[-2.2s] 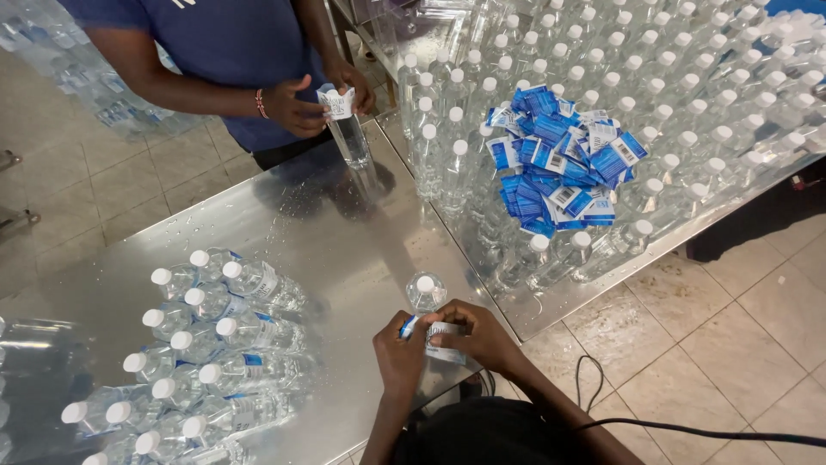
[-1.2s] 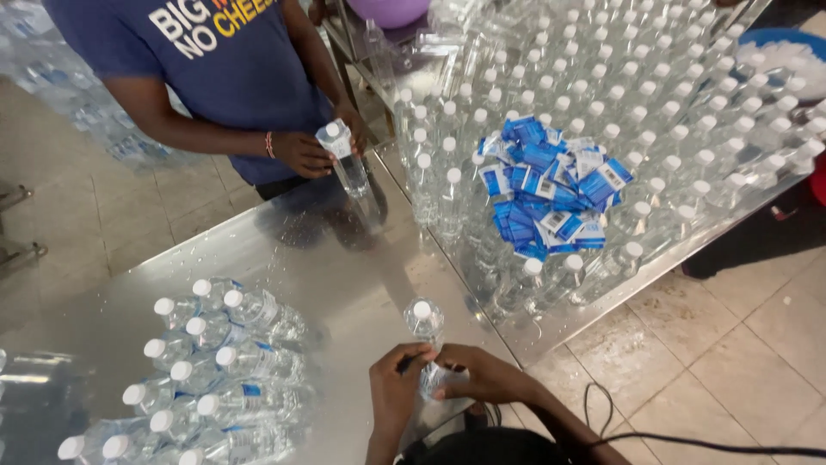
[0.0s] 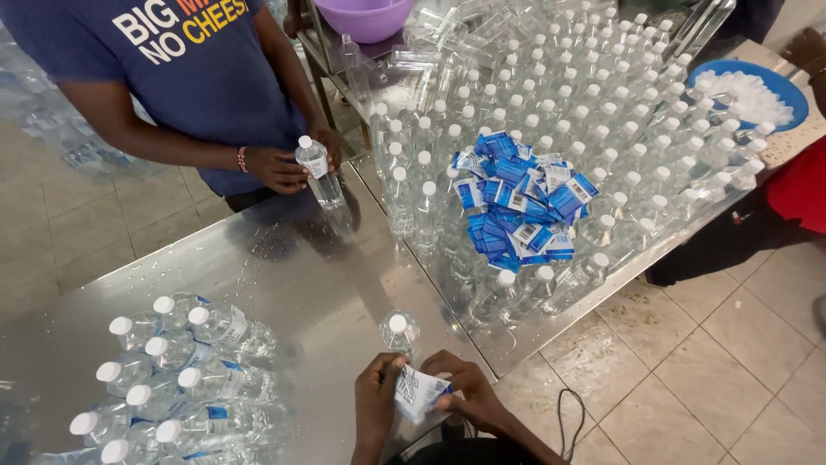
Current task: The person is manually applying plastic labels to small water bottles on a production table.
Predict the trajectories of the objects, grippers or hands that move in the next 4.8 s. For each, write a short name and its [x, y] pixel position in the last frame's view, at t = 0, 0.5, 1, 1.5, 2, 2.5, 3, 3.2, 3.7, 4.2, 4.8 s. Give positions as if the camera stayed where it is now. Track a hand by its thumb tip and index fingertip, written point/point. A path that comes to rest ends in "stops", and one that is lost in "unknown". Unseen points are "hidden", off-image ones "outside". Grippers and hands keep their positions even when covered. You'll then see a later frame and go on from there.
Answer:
clear water bottle with white cap: [400, 333] [400, 333] [400, 333] [400, 333] [387, 351] [381, 367] [381, 367] [381, 367] [381, 367] [379, 360] [376, 357]
blue and white sleeve label: [418, 391] [412, 401] [430, 406] [388, 389] [328, 396] [304, 409] [365, 351] [381, 350] [382, 353] [364, 356] [372, 353]
left hand: [401, 360]/[409, 365] [375, 370]/[388, 386] [409, 390]/[415, 397] [350, 372]/[389, 356] [316, 408]/[322, 372] [292, 395]/[316, 374] [361, 368]/[359, 359] [378, 368]/[382, 346] [371, 363]/[378, 343] [369, 355]/[368, 339] [355, 359]/[351, 339]
right hand: [434, 403]/[419, 400] [453, 393]/[435, 405] [437, 372]/[445, 386] [416, 363]/[448, 301] [376, 381]/[390, 341] outside/[363, 409] [479, 373]/[517, 324] [468, 353]/[505, 316] [433, 358]/[435, 319] [383, 344]/[368, 322] [386, 341]/[375, 325]

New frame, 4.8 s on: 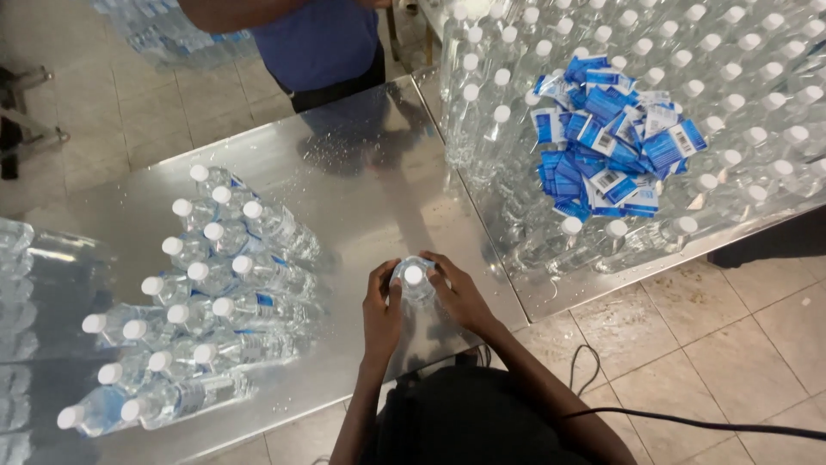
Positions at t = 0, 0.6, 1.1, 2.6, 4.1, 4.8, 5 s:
clear water bottle with white cap: [414, 282] [414, 281] [416, 282] [415, 283] [411, 286] [303, 254] [301, 251]
blue and white sleeve label: [413, 278] [409, 284] [414, 287] [410, 287] [409, 291] [304, 255] [302, 252]
left hand: [396, 280]/[395, 260] [391, 288]/[390, 266] [398, 299]/[394, 285] [384, 288]/[390, 288] [380, 288]/[384, 288] [331, 338]/[322, 323] [340, 335]/[333, 320]
right hand: [430, 269]/[420, 251] [435, 267]/[420, 258] [440, 267]/[424, 259] [409, 308]/[425, 265] [409, 316]/[427, 267] [327, 286]/[326, 248] [379, 256]/[379, 223]

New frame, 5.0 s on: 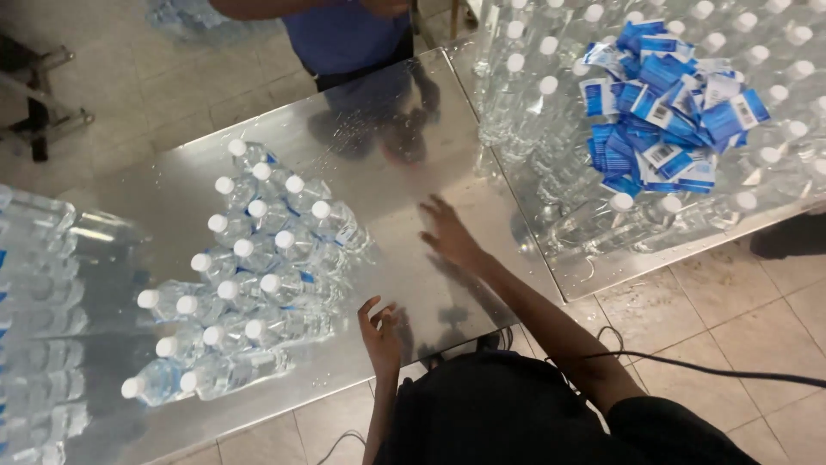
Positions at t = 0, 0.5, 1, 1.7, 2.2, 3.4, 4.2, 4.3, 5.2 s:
clear water bottle with white cap: [529, 120] [516, 127] [483, 230] [488, 244] stops
pile of blue and white labels: [667, 108] [667, 108] [667, 108] [667, 108] [667, 108] [672, 106] [754, 76] [769, 72] [768, 74]
left hand: [383, 312]/[375, 297] [423, 302]/[421, 289] [449, 288]/[448, 280] [497, 301]/[499, 300] [512, 321]/[516, 322] [690, 118]/[615, 117] [755, 98]/[707, 76] [773, 89]/[711, 75] [662, 118]/[661, 108]
right hand: [418, 235]/[418, 201] [495, 123]/[537, 81] [475, 247]/[489, 196] [785, 193]/[812, 164] outside [691, 147]/[675, 107] [787, 95]/[773, 91] [810, 91]/[797, 84] outside

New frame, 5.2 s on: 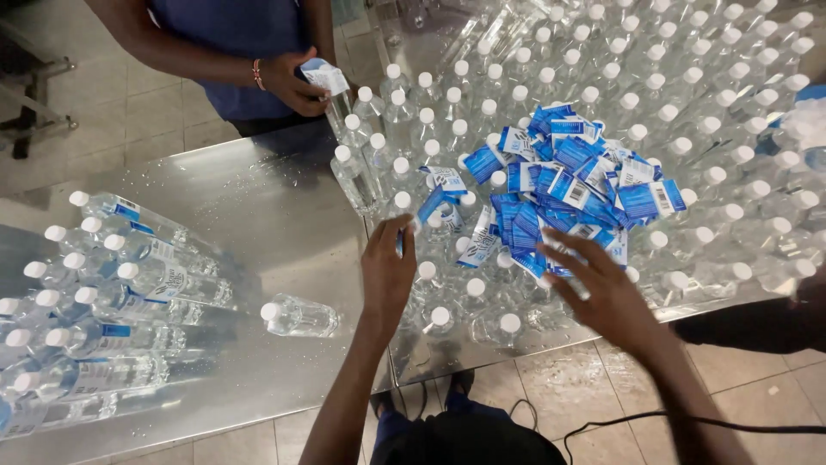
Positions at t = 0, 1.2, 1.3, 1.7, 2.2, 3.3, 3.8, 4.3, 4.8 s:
blue and white sleeve label: [427, 207] [259, 372] [264, 372] [286, 375] [281, 390] [271, 315] [276, 306] stops
left hand: [409, 229]/[412, 218] [226, 389]/[266, 349] [271, 345]/[295, 361] [257, 334]/[253, 367] [245, 364]/[255, 366] [254, 298]/[270, 297] [251, 299]/[257, 297] [248, 304]/[259, 297] [252, 312]/[262, 292]
right hand: [549, 280]/[538, 245] [223, 406]/[246, 411] [248, 379]/[269, 376] [267, 391]/[274, 364] [274, 377]/[281, 375] [255, 342]/[267, 333] [261, 334]/[271, 327] [284, 315]/[282, 285] [292, 308]/[285, 295]

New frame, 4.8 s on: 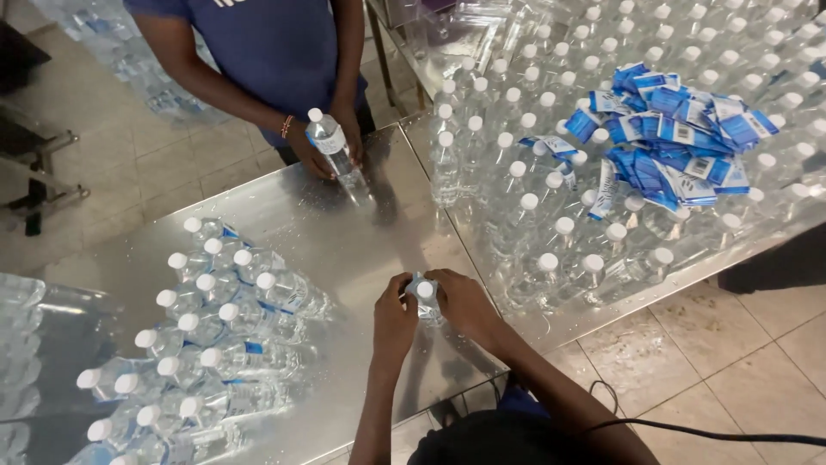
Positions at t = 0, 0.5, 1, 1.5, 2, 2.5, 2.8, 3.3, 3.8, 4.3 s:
clear water bottle with white cap: [426, 301] [427, 297] [426, 297] [426, 299] [426, 299] [425, 303] [382, 319] [291, 340] stops
blue and white sleeve label: [422, 289] [425, 287] [426, 296] [425, 303] [426, 304] [425, 307] [382, 325] [291, 342] stops
clear water bottle with white cap: [533, 280] [533, 280] [533, 280] [533, 280] [533, 280] [533, 280] [533, 280] [533, 280] [542, 279] [458, 297]
left hand: [409, 293]/[412, 275] [413, 302]/[411, 275] [417, 308]/[407, 284] [406, 310]/[403, 284] [404, 313]/[404, 302] [402, 314]/[401, 308] [349, 351]/[345, 342] [381, 375]/[371, 363] [558, 300]/[525, 256] [483, 309]/[443, 288]
right hand: [440, 287]/[426, 277] [441, 290]/[435, 269] [435, 303]/[437, 273] [432, 305]/[439, 269] [429, 330]/[459, 269] [421, 331]/[431, 290] [376, 346]/[388, 304] [459, 305]/[456, 275] [636, 206]/[633, 186] [592, 204]/[601, 198]

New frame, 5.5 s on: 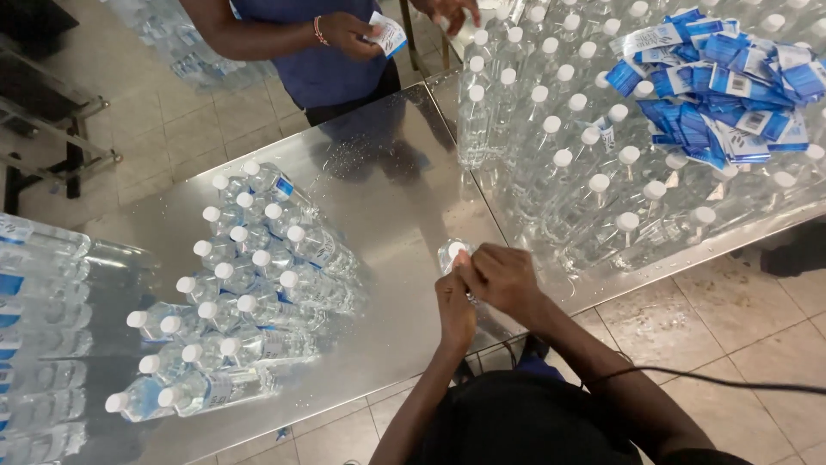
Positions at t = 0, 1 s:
blue and white sleeve label: [470, 287] [491, 313]
left hand: [457, 266]/[481, 297] [472, 284]/[476, 275]
right hand: [459, 259]/[478, 277] [492, 306]/[500, 295]

